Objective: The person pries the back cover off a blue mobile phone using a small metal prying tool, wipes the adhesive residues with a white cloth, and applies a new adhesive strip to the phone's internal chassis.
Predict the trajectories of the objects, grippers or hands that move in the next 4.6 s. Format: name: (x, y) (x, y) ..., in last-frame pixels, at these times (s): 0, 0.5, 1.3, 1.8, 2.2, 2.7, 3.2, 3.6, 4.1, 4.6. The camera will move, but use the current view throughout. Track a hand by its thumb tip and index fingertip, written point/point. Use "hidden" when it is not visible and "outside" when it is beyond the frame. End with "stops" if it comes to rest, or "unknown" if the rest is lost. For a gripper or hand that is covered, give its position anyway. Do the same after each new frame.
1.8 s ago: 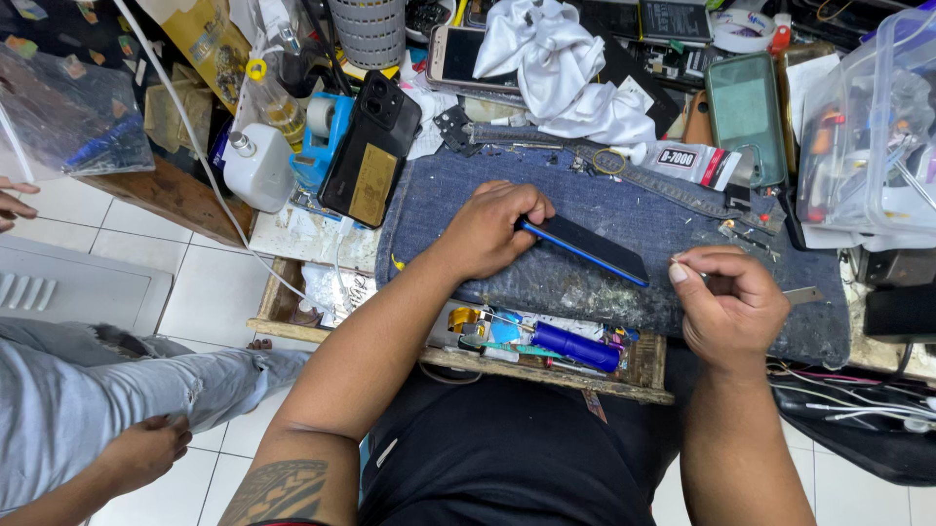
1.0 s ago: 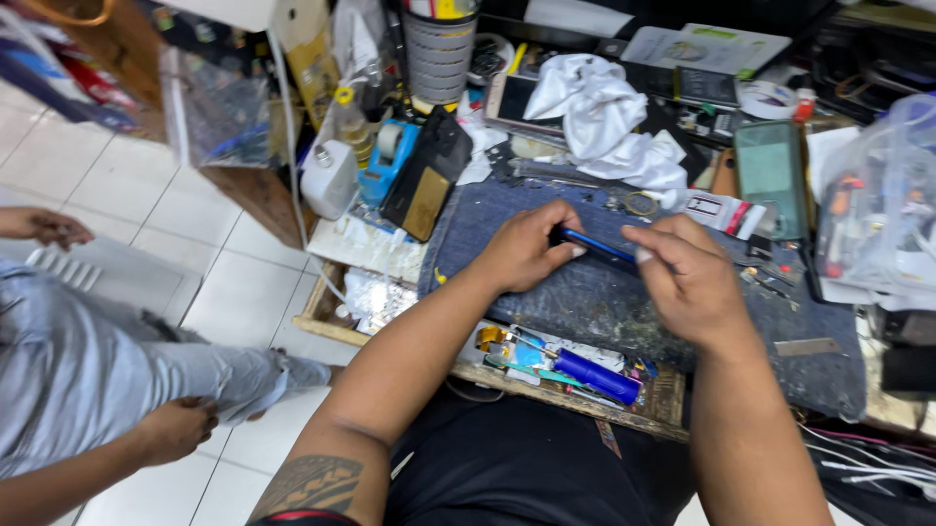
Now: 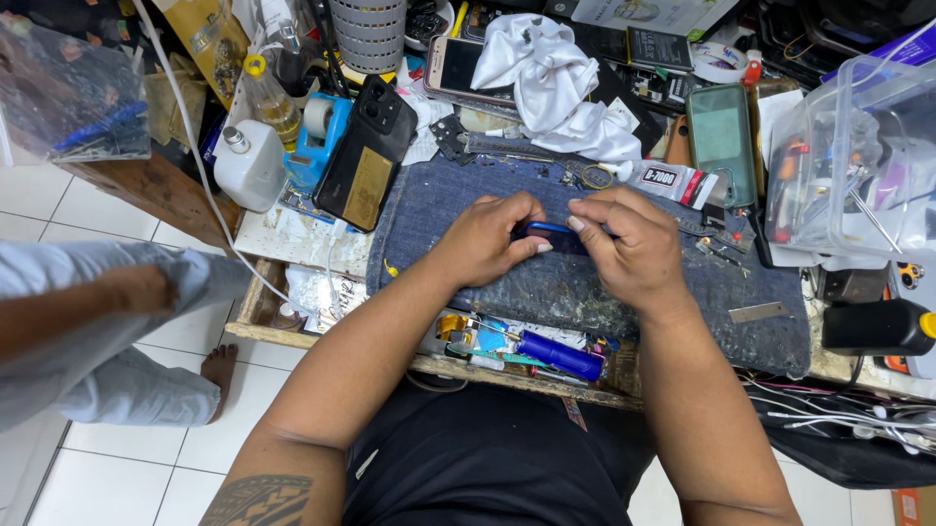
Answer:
blue mobile phone: (556, 235) (555, 235) (587, 250) (595, 261) (606, 283) (582, 205) (581, 208) (580, 209) (592, 202) (601, 212)
small SIM card tray: hidden hidden hidden hidden hidden hidden hidden hidden (542, 195) (504, 207)
left hand: (550, 247)/(535, 222) (550, 247)/(537, 221) (542, 255)/(534, 231) (551, 254)/(552, 236) (546, 251)/(559, 239) (547, 222)/(541, 178) (548, 201)/(544, 179) (545, 202)/(547, 179) (533, 197)/(544, 183) (493, 198)/(499, 197)
right hand: (573, 219)/(576, 206) (571, 221)/(573, 211) (695, 255)/(701, 245) (703, 507)/(713, 483) (703, 360)/(728, 294) (553, 250)/(626, 178) (547, 254)/(623, 186) (547, 253)/(623, 188) (552, 242)/(632, 187) (578, 258)/(643, 193)

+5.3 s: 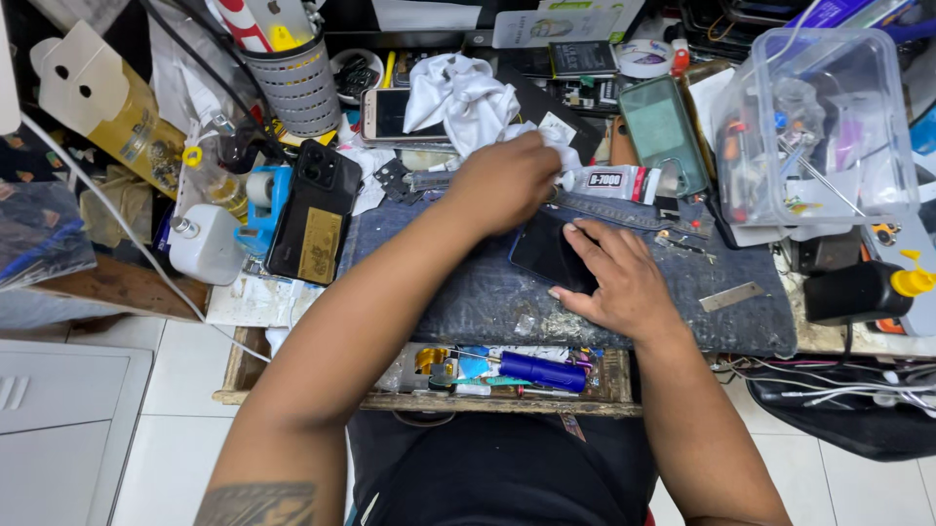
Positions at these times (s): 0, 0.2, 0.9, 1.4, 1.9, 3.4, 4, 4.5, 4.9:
blue mobile phone: (553, 248) (562, 250) (587, 222) (542, 217) (535, 271) (532, 176) (538, 179) stops
B-7000 glue tube: (617, 183) (634, 178) (605, 105) (597, 110) stops
left hand: (545, 180)/(551, 169) (595, 166)/(605, 153) (585, 111)/(569, 116) (521, 211)/(527, 174) (536, 258)/(551, 216) (536, 211)/(520, 168) (541, 218)/(526, 172) stops
right hand: (557, 294)/(571, 229) (562, 291)/(577, 229) (589, 271)/(593, 209) (558, 265)/(548, 209) (568, 296)/(534, 246) (534, 253)/(552, 216) (536, 259)/(555, 220) (537, 260)/(555, 226) (535, 267)/(555, 227)

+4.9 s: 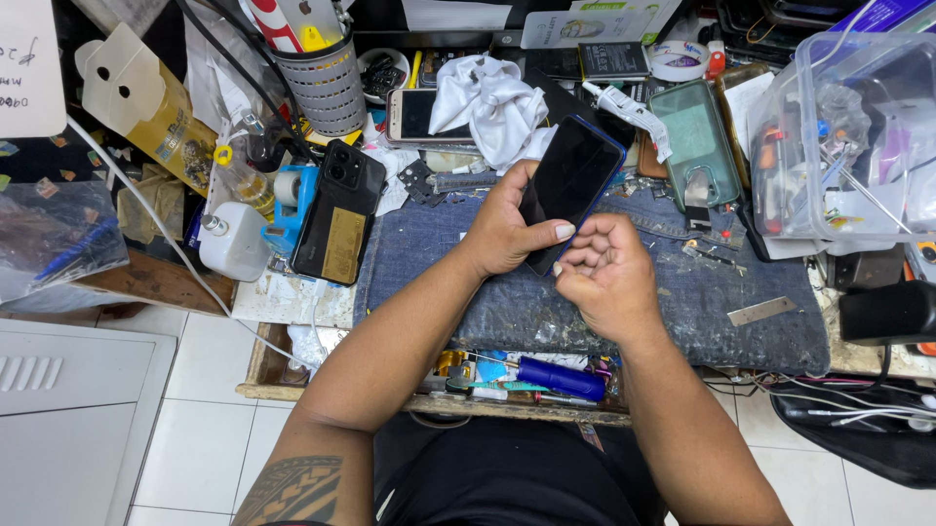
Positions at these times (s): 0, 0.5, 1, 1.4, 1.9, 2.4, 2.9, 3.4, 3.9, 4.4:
blue mobile phone: (570, 187) (569, 188) (566, 185) (567, 191) (570, 188) (575, 190) (579, 193) (577, 190) (582, 208) (580, 202)
left hand: (568, 228)/(558, 176) (570, 227)/(559, 178) (570, 222)/(557, 178) (569, 222)/(562, 183) (568, 217)/(561, 180) (573, 227)/(563, 181) (575, 234)/(567, 184) (576, 228)/(562, 180) (583, 245)/(575, 201) (576, 225)/(574, 197)
right hand: (559, 270)/(580, 231) (568, 254)/(592, 224) (579, 233)/(606, 207) (596, 196)/(614, 180) (566, 264)/(576, 209) (566, 270)/(580, 211) (568, 270)/(578, 216) (569, 259)/(583, 213) (604, 212)/(607, 189) (584, 261)/(613, 196)

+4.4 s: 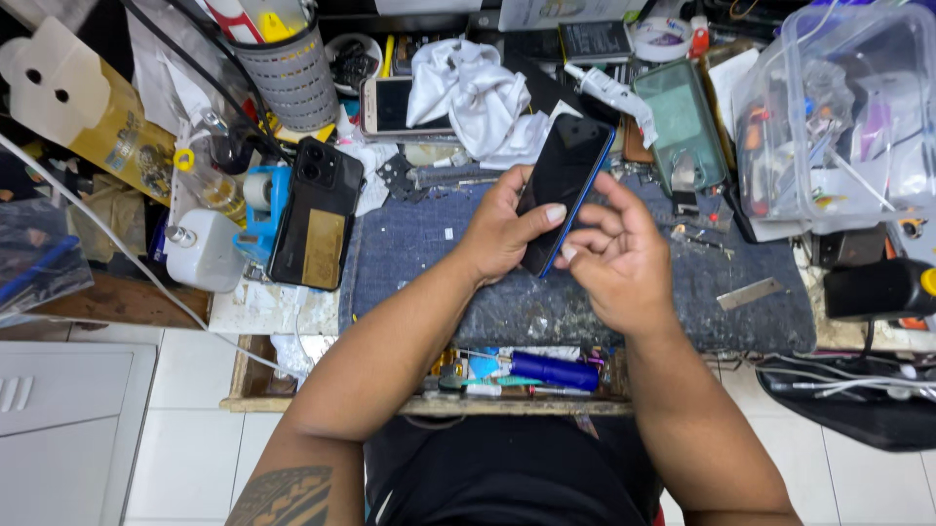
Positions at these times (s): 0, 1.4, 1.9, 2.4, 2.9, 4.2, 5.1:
blue mobile phone: (563, 187) (567, 189) (572, 199) (561, 213) (564, 217) (590, 209) (593, 216)
left hand: (560, 211)/(558, 182) (571, 219)/(554, 180) (575, 229)/(562, 189) (546, 210)/(576, 229) (549, 206)/(589, 234) (595, 271)/(573, 169) (589, 278)/(569, 173)
right hand: (570, 250)/(597, 180) (603, 178)/(627, 153) (628, 156)/(644, 136) (621, 165)/(614, 144) (625, 175)/(618, 163) (629, 219)/(654, 195) (640, 223)/(659, 222)

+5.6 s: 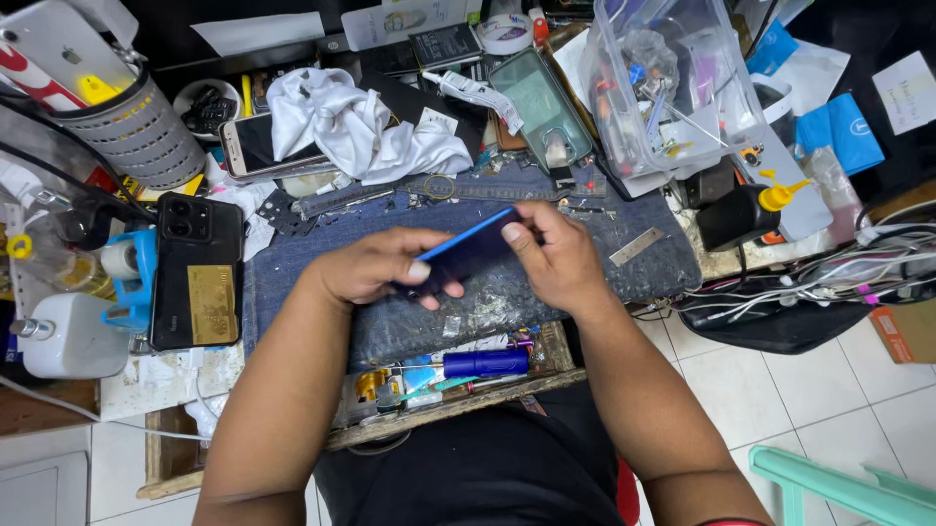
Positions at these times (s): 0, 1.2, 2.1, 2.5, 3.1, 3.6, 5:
blue mobile phone: (459, 251) (467, 267) (461, 271) stops
black bottle with yellow nozzle: (739, 216) (641, 264) (571, 271) (560, 265) (563, 268) (593, 272) (720, 213)
left hand: (427, 273)/(471, 236) (433, 260)/(448, 241) (434, 268)/(446, 245) (437, 271)/(448, 249) (437, 269)/(449, 248) (434, 270)/(444, 249) (435, 288)/(440, 268)
right hand: (506, 224)/(508, 208) (624, 283)/(641, 240) (578, 296)/(558, 234) (567, 292)/(545, 234) (570, 296)/(549, 236) (595, 297)/(584, 239) (640, 263)/(650, 251)

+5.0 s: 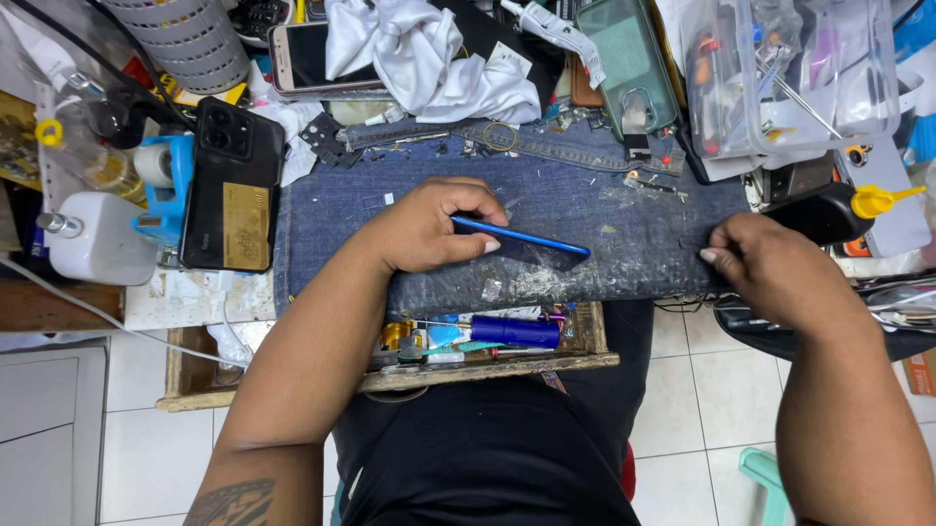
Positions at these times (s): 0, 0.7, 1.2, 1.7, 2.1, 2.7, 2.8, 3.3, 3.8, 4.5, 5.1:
flat metal prying blade: hidden (656, 228) (659, 228) (659, 268) (659, 242) hidden hidden hidden hidden hidden hidden
right hand: (712, 259)/(725, 248) (670, 226)/(663, 223) (666, 231)/(668, 221) (663, 259)/(658, 245) (661, 260)/(665, 236) (583, 252)/(590, 240) (584, 251)/(590, 239) (587, 248)/(585, 237) (581, 256)/(574, 238) (580, 244)/(584, 236) (579, 244)/(572, 233)

